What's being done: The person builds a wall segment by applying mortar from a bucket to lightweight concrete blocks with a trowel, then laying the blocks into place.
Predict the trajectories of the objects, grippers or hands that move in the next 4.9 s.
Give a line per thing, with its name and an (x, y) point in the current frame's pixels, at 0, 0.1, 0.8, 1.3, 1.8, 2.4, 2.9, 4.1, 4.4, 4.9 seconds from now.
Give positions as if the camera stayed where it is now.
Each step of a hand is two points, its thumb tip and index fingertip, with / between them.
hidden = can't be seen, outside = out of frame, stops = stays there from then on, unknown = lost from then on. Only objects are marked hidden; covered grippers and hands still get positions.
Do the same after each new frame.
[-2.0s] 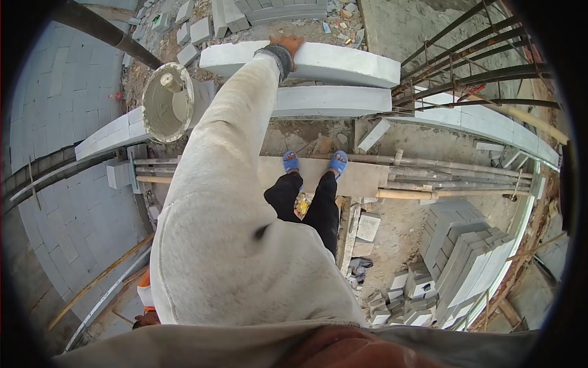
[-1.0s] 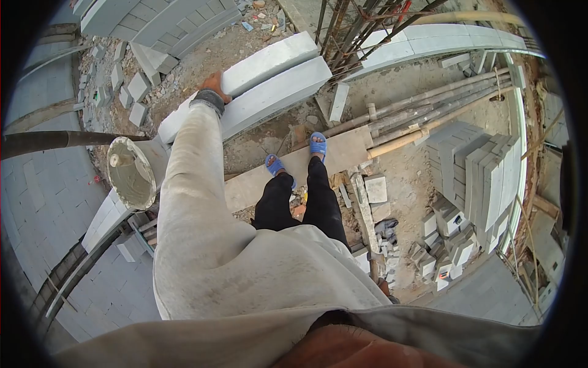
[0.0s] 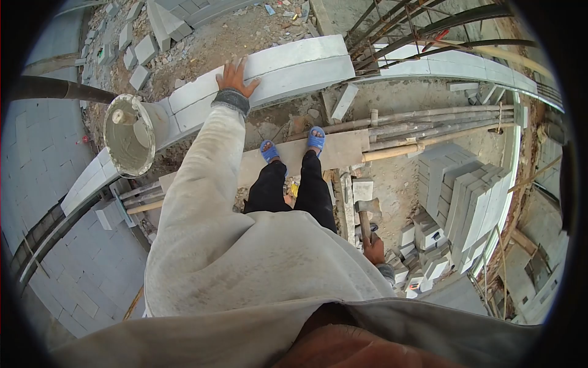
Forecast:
hatchet with wooden handle: (366, 224) (363, 190) (281, 86) (244, 88) (236, 94) (287, 81) (289, 77) (278, 90) (346, 175) hidden
right hand: (364, 239)/(366, 241) (360, 215)/(367, 206) (286, 118)/(293, 96) (245, 120)/(249, 96) (239, 123)/(243, 102) (287, 115)/(298, 95) (301, 110)/(311, 91) (277, 125)/(286, 107) (341, 204)/(351, 195) (366, 258)/(374, 254)

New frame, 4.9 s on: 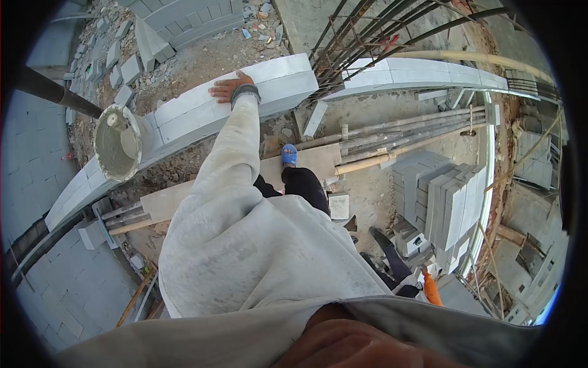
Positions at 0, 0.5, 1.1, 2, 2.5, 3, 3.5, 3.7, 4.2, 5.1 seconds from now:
hatchet with wooden handle: hidden hidden (309, 150) (263, 79) stops
white mortar bucket: (120, 143) (120, 143) (120, 143) (119, 144) (121, 140) (212, 159) (381, 183) (409, 196) (435, 189) (459, 128)
mortar trowel with wooden handle: (116, 127) (116, 127) (116, 127) (116, 127) (116, 127) (234, 157) (372, 185) (401, 196) (428, 191) (452, 125)
left hand: (241, 72)/(217, 76) (224, 152)/(208, 151) (182, 237)/(185, 233) (129, 176)/(133, 166) (129, 172)/(120, 164) (186, 205)/(183, 184) (355, 189)/(362, 179) (389, 196)/(394, 189) (421, 184)/(425, 180) (455, 125)/(458, 122)
right hand: (342, 257)/(351, 254) (355, 229)/(363, 224) (321, 178)/(331, 166) (262, 190)/(266, 174) (271, 195)/(275, 181) (256, 187)/(254, 170) (386, 221)/(386, 216) (401, 226)/(404, 221) (427, 218)/(430, 213) (474, 157)/(474, 155)

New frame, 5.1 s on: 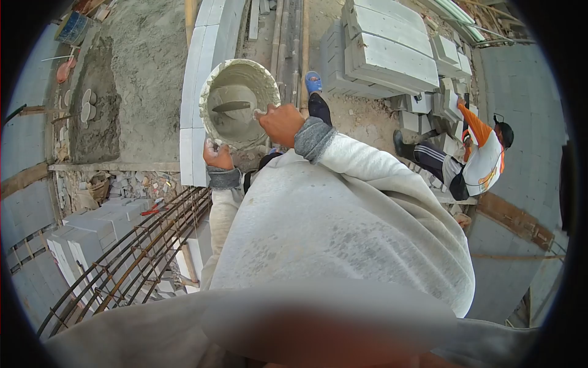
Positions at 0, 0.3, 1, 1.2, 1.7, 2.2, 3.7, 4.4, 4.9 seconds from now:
white mortar bucket: (240, 104) (223, 104) (232, 42) (229, 39) (225, 52) (232, 65) (230, 53) (239, 67) (252, 79)
mortar trowel with wooden handle: (239, 108) (231, 117) (240, 35) (223, 26) (234, 47) (239, 57) (233, 47) (244, 56) (242, 45)
left hand: (224, 143)/(221, 136) (217, 139)/(213, 133) (236, 45)/(232, 44) (236, 34)/(228, 32) (238, 49)/(226, 49) (242, 61)/(237, 61) (241, 53)/(238, 53) (251, 66)/(243, 67) (260, 84)/(253, 85)
right hand: (271, 124)/(269, 120) (253, 113)/(251, 109) (252, 5)/(251, 6) (239, 2)/(233, 3) (252, 11)/(251, 14) (256, 26)/(251, 27) (241, 25)/(236, 26) (257, 29)/(253, 33) (254, 30)/(253, 33)

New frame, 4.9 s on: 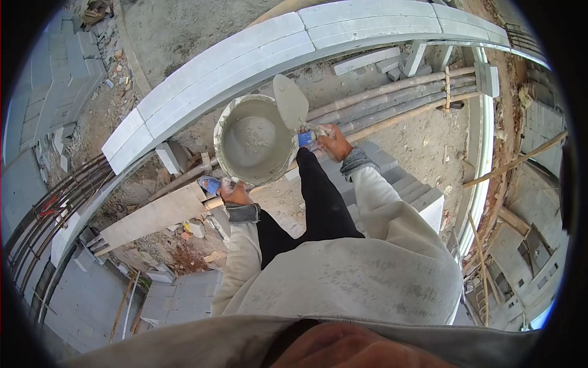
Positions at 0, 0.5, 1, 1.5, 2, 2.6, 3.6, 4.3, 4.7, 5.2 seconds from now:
white mortar bucket: (255, 139) (258, 149) (225, 173) (194, 186) (184, 179) (190, 182) (170, 207) (161, 193) (162, 194) (171, 192)
mortar trowel with wooden handle: (294, 109) (352, 35) (264, 77) (194, 174) (195, 171) (197, 97) (159, 197) (165, 188) (122, 168) (141, 117)
left hand: (239, 183)/(233, 173) (243, 183)/(241, 179) (221, 205)/(217, 200) (197, 214)/(192, 210) (191, 209)/(184, 202) (194, 214)/(189, 208) (179, 231)/(174, 228) (174, 220)/(169, 217) (174, 221)/(170, 220) (180, 219)/(175, 216)
right hand: (317, 139)/(311, 137) (337, 55)/(347, 51) (258, 108)/(267, 99) (216, 187)/(217, 174) (215, 184)/(221, 176) (195, 132)/(201, 127) (178, 202)/(176, 189) (183, 193)/(187, 190) (134, 179)/(130, 169) (167, 131)/(160, 119)

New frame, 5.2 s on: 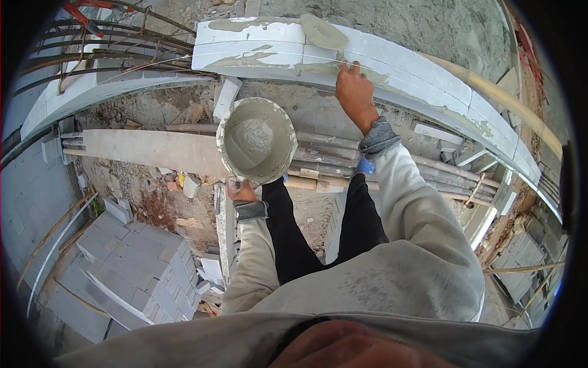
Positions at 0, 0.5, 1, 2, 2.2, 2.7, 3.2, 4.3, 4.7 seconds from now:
white mortar bucket: (256, 141) (343, 139) (397, 144) (395, 158) (420, 162) (437, 161) (428, 159) (443, 164) (458, 167)
mortar trowel with wooden handle: (326, 37) (443, 100) (417, 151) (494, 126) (438, 169) (435, 173) (493, 123) (442, 169) (447, 175)
left hand: (246, 179)/(241, 172) (320, 175)/(318, 169) (373, 173)/(371, 162) (372, 180)/(371, 173) (401, 178)/(403, 171) (417, 174)/(419, 171) (409, 174)/(412, 168) (428, 177)/(431, 163) (444, 171)/(447, 169)
right hand: (346, 80)/(347, 62) (443, 148)/(449, 139) (436, 184)/(425, 181) (486, 154)/(491, 148) (441, 197)/(442, 190) (440, 201)/(435, 201) (490, 148)/(492, 144) (439, 187)/(438, 186) (444, 201)/(441, 203)

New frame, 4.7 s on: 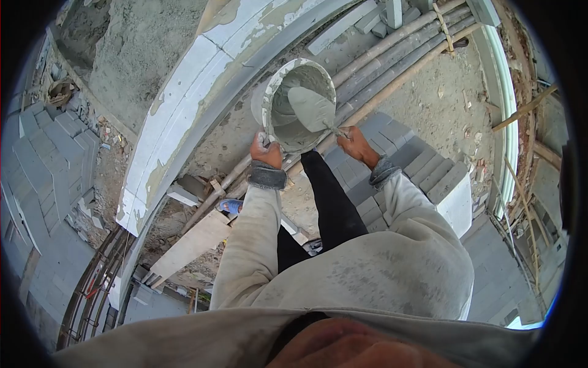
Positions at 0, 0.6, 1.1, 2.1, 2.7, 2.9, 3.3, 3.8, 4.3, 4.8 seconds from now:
white mortar bucket: (297, 106) (298, 109) (280, 117) (281, 122) (305, 102) (306, 100) (306, 99) (308, 90) (312, 88) (314, 76)
mortar trowel with wooden handle: (315, 111) outside (319, 22) (290, 127) (331, 73) (326, 96) (303, 109) (322, 70) (310, 101) (323, 84)
left hand: (275, 142)/(273, 137) (277, 140)/(275, 132) (262, 153)/(259, 146) (267, 164)/(256, 144) (283, 135)/(275, 117) (284, 134)/(275, 112) (276, 136)/(275, 130) (275, 126)/(273, 119) (279, 123)/(279, 112) (282, 113)/(279, 105)
right hand: (339, 143)/(342, 145) outside (323, 51)/(333, 46) (310, 143)/(314, 144) (356, 96)/(357, 89) (348, 111)/(351, 105) (330, 126)/(332, 120) (344, 99)/(345, 90) (341, 120)/(338, 111) (356, 113)/(348, 106)

